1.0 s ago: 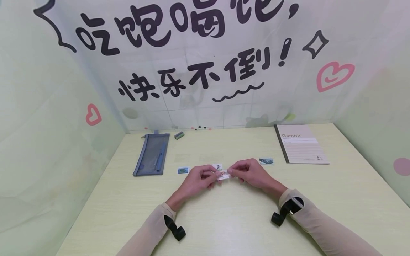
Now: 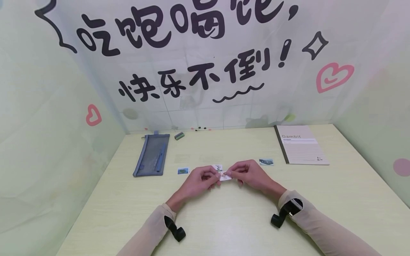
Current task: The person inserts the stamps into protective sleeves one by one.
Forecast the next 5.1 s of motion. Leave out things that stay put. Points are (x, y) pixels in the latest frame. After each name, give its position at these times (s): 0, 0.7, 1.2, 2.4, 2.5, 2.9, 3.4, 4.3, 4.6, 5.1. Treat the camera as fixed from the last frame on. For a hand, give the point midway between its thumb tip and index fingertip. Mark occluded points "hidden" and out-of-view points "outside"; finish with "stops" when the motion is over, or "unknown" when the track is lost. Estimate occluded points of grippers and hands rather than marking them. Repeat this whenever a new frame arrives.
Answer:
white stamp with red-orange picture: (225, 176) (226, 178) (226, 178) (237, 159) (237, 158) (231, 161) stops
clear plastic stamp sleeve: (226, 176) (226, 178) (226, 178) (237, 159) (237, 158) (231, 161) stops
left hand: (221, 179) (222, 180) (222, 180) (222, 177) (221, 174) (220, 168) stops
right hand: (228, 175) (228, 176) (228, 176) (237, 158) (238, 157) (232, 160) (231, 163) (231, 163) (230, 156) (218, 158)

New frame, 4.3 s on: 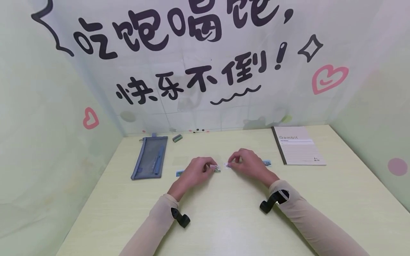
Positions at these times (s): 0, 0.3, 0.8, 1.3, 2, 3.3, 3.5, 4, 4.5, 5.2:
white stamp with blue-green edge: (216, 169) (215, 168) (217, 169) (216, 169) (216, 167) (218, 173) (218, 172) (218, 172) (219, 173) (221, 176)
clear plastic stamp sleeve: hidden hidden hidden (219, 157) (224, 153) (227, 177) stops
left hand: (217, 168) (217, 168) (218, 169) (218, 169) (217, 168) (220, 174) (219, 174) (219, 174) (220, 174) (222, 178)
right hand: (230, 165) (228, 158) (216, 160) (218, 159) (225, 156) (231, 178) stops

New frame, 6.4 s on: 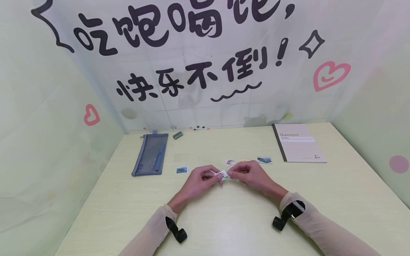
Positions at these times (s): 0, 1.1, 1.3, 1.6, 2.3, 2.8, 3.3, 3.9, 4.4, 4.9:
white stamp with blue-green edge: (224, 176) (225, 175) (226, 175) (226, 176) (227, 178) (227, 180) (227, 177) (225, 174) (219, 164) (213, 165)
clear plastic stamp sleeve: (226, 175) (226, 175) (227, 175) (227, 176) (227, 178) (227, 180) (227, 177) (225, 174) (219, 164) (213, 165)
left hand: (223, 177) (222, 178) (222, 177) (222, 178) (224, 180) (225, 181) (224, 180) (220, 175) (201, 166) (200, 170)
right hand: (230, 175) (230, 174) (230, 173) (229, 175) (228, 177) (228, 178) (227, 177) (227, 174) (220, 164) (214, 164)

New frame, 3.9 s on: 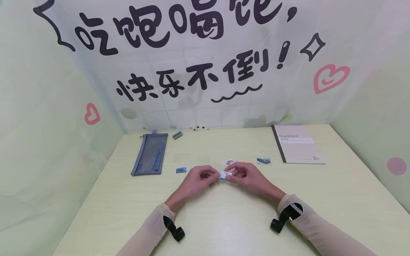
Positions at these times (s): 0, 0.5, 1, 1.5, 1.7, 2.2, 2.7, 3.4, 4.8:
white stamp with blue-green edge: (225, 176) (219, 167) (213, 167) (215, 166) (215, 166) stops
white stamp with purple-brown picture: hidden (202, 171) (201, 171) (203, 170) (203, 170) (202, 169) (199, 167) (201, 167) (214, 171)
clear plastic stamp sleeve: (225, 176) (219, 167) (213, 167) (215, 166) (215, 166) stops
clear plastic stamp sleeve: (204, 156) hidden hidden hidden hidden hidden hidden (204, 158) (225, 167)
left hand: (220, 176) (201, 167) (200, 170) (202, 170) (202, 170) (202, 170) (200, 167) (201, 168) (215, 172)
right hand: (227, 176) (220, 166) (214, 165) (216, 166) (217, 166) (217, 166) (212, 156) (204, 158) (223, 161)

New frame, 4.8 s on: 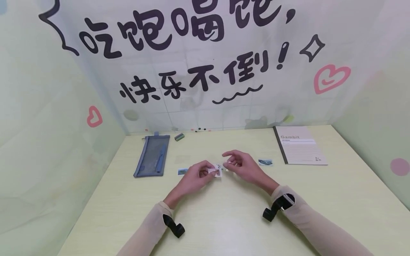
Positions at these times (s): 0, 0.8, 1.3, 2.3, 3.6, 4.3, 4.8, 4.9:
clear plastic stamp sleeve: (226, 168) (231, 173) (230, 175) (229, 176) (230, 174) stops
right hand: (224, 162) (236, 174) (235, 177) (233, 177) (234, 175) stops

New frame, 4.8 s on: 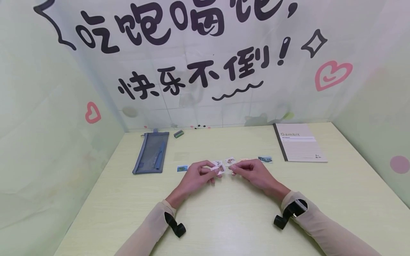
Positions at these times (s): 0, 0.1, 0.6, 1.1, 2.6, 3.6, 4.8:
white stamp with purple-brown picture: (218, 170) (219, 170) (220, 172) (222, 174) (226, 173) stops

